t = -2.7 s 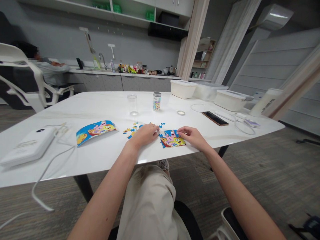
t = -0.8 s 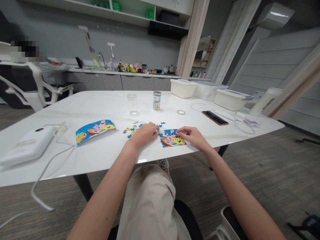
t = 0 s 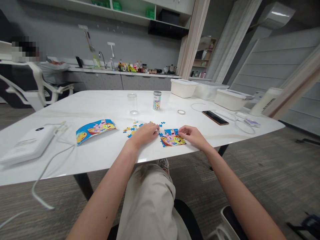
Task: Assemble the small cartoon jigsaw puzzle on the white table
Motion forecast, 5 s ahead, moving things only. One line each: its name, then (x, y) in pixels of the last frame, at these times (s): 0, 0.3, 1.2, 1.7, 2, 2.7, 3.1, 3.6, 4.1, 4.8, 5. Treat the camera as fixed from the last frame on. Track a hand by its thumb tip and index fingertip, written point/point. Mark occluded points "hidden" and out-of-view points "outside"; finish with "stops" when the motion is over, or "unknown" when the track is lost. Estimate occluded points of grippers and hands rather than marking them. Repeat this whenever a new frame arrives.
small blue jigsaw piece: (178, 131) (178, 131) (178, 131) (165, 126) (165, 128) (163, 131) (164, 129) (163, 131) stops
left hand: (155, 132)/(158, 132) (155, 132)/(158, 132) (155, 132)/(158, 132) (160, 134)/(159, 134) (159, 135)/(161, 135) stops
right hand: (177, 134)/(178, 134) (178, 134)/(179, 134) (178, 134)/(177, 134) (165, 128)/(165, 127) (166, 130)/(163, 127) (164, 131)/(163, 130) (165, 131)/(166, 126) (164, 131)/(163, 131) (165, 132)/(163, 127) (163, 134)/(162, 130) (163, 134)/(162, 132)

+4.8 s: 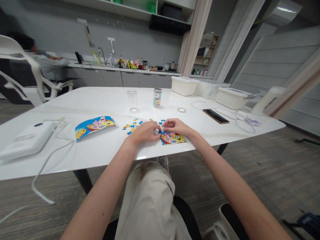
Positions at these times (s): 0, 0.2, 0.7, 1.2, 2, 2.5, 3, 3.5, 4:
small blue jigsaw piece: (162, 129) (162, 130) (171, 119) (172, 121) (170, 123) (170, 124) (170, 124) (170, 124) (167, 123)
left hand: (159, 135)/(161, 133) (159, 135)/(161, 133) (153, 125)/(154, 125) (151, 130)/(154, 130) (120, 124)/(124, 120) (119, 124)/(124, 121) (116, 124)/(121, 119) (129, 120)/(132, 120) (131, 122)/(133, 120)
right hand: (163, 132)/(162, 128) (163, 132)/(162, 130) (172, 118)/(170, 118) (173, 121)/(173, 120) (172, 122)/(170, 123) (174, 123)/(169, 124) (176, 124)/(170, 123) (174, 123)/(169, 124) (172, 123)/(167, 124)

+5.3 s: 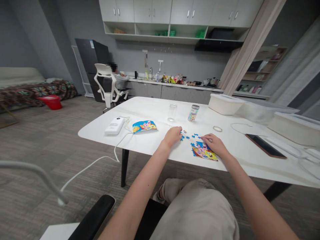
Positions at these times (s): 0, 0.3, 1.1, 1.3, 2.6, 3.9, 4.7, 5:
small blue jigsaw piece: (200, 137) (200, 137) (202, 137) (203, 137) (209, 138) stops
left hand: (179, 134)/(182, 133) (176, 132)/(178, 131) (190, 144)/(190, 141) stops
right hand: (203, 138)/(200, 139) (203, 138)/(200, 139) (205, 137)/(200, 137) (206, 138)/(200, 138) (213, 138)/(208, 137) stops

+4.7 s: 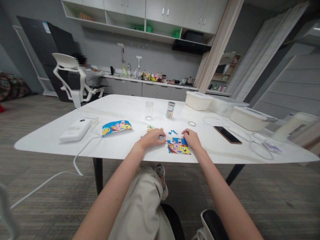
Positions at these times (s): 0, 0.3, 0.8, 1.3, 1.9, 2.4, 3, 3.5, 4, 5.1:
left hand: (165, 141)/(166, 139) (165, 141)/(166, 139) (166, 141)/(166, 138) (166, 141)/(166, 139) (166, 141)/(165, 140) (165, 133)/(167, 134) (168, 141)/(169, 142) (169, 144)/(168, 142) (172, 151)/(170, 144) (173, 152)/(170, 145)
right hand: (186, 135)/(182, 135) (186, 134)/(182, 135) (186, 135)/(181, 135) (186, 134)/(181, 135) (185, 134)/(180, 135) (181, 142)/(177, 139) (178, 144)/(175, 140) (181, 143)/(175, 141) (181, 143)/(175, 141) (176, 145)/(173, 141)

